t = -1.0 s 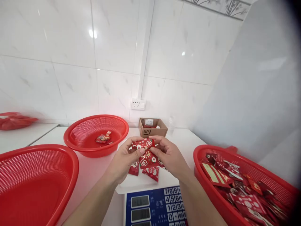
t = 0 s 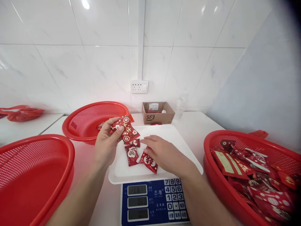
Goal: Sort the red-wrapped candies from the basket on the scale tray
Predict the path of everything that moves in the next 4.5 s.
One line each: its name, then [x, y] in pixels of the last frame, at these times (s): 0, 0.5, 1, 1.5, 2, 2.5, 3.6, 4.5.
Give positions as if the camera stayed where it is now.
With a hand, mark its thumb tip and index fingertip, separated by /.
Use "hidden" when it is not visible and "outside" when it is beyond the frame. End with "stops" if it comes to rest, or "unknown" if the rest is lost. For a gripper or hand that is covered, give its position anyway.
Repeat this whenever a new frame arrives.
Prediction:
red packet with white flowers and gold lettering: [126, 130] [126, 131] [130, 134] [144, 136] [167, 124] [146, 134] [193, 112] [196, 113]
white candy packet with red hearts: hidden hidden hidden [128, 128] [126, 127] hidden [181, 123] [185, 125]
small orange-red candy: [131, 118] [131, 118] [137, 122] [141, 133] [147, 145] stops
left hand: [125, 125]/[120, 119] [124, 125]/[119, 119] [129, 128]/[125, 121] [130, 133]/[130, 125] [128, 129]/[125, 119] [142, 140]/[137, 135] [164, 152]/[153, 134] [161, 157]/[153, 144]
right hand: [145, 148]/[138, 142] [130, 154]/[133, 143] [150, 139]/[145, 137] [144, 142]/[152, 146] [166, 126]/[177, 128] [154, 131]/[153, 122] [206, 109]/[209, 108] [211, 109]/[210, 107]

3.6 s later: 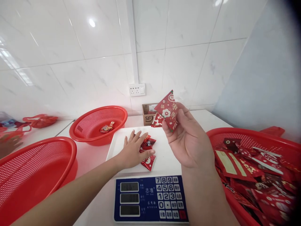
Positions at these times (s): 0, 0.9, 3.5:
left hand: [155, 151]/[148, 134] [151, 155]/[146, 143] [80, 193]/[92, 156]
right hand: [177, 108]/[180, 106] [178, 107]/[180, 105] [172, 113]/[176, 106]

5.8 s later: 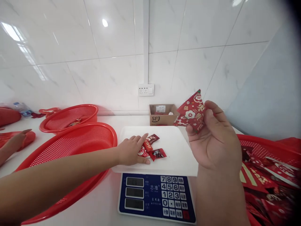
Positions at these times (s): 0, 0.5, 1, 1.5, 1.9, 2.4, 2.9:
red candy packet with white round emblem: [142, 153] [141, 146] hidden hidden hidden hidden hidden
small red candy with black picture: [158, 154] [158, 154] [158, 154] [158, 154] [163, 149] [141, 136] [103, 156]
red packet with white flowers and gold lettering: [192, 112] [190, 113] [190, 112] [190, 112] [191, 111] [194, 111] [183, 115]
white candy packet with red hearts: [180, 121] [179, 122] [179, 122] [179, 122] [180, 120] [182, 120] [173, 123]
left hand: [152, 164]/[148, 135] [143, 150]/[147, 134] unknown
right hand: [206, 109]/[208, 104] [205, 108]/[206, 103] [204, 108]/[206, 103] [205, 108]/[206, 103] [209, 106]/[206, 103] [212, 106]/[211, 103] [198, 109]/[198, 105]

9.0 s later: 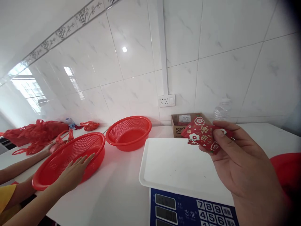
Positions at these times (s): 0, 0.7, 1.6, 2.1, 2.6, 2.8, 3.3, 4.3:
red packet with white flowers and gold lettering: [201, 134] [195, 135] [167, 145] [162, 145] [161, 143] [161, 144] [163, 148] [163, 148]
white candy packet with red hearts: [193, 142] hidden hidden hidden hidden [186, 147] [184, 141] [178, 157]
large red plastic basket: [71, 161] [95, 149] stops
left hand: [83, 168]/[93, 155] [134, 145]/[134, 136] [163, 140]/[168, 142] [160, 141]/[160, 145] [162, 142]/[161, 149] [162, 142]/[162, 140] [168, 148]/[167, 136] [165, 152]/[167, 159]
right hand: [212, 128]/[213, 122] [208, 129]/[208, 125] [167, 144]/[166, 141] [163, 149]/[158, 146] [166, 147]/[162, 147] [176, 143]/[172, 141] [184, 138]/[186, 127] [166, 152]/[177, 164]

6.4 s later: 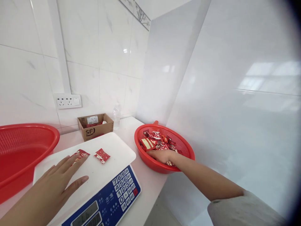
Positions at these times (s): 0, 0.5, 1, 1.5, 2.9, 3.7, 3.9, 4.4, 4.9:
red jujube packet with black character: hidden hidden [153, 131] [74, 165] [80, 174] [81, 167] [74, 164] [73, 163] [71, 167]
right hand: [154, 163]/[145, 157] [146, 158]/[145, 155] [146, 135]/[147, 133] [65, 183]/[68, 159] [75, 173]/[79, 180] [73, 167]/[71, 173] [74, 171]/[76, 176] [78, 172]/[86, 178] [82, 171]/[95, 173]

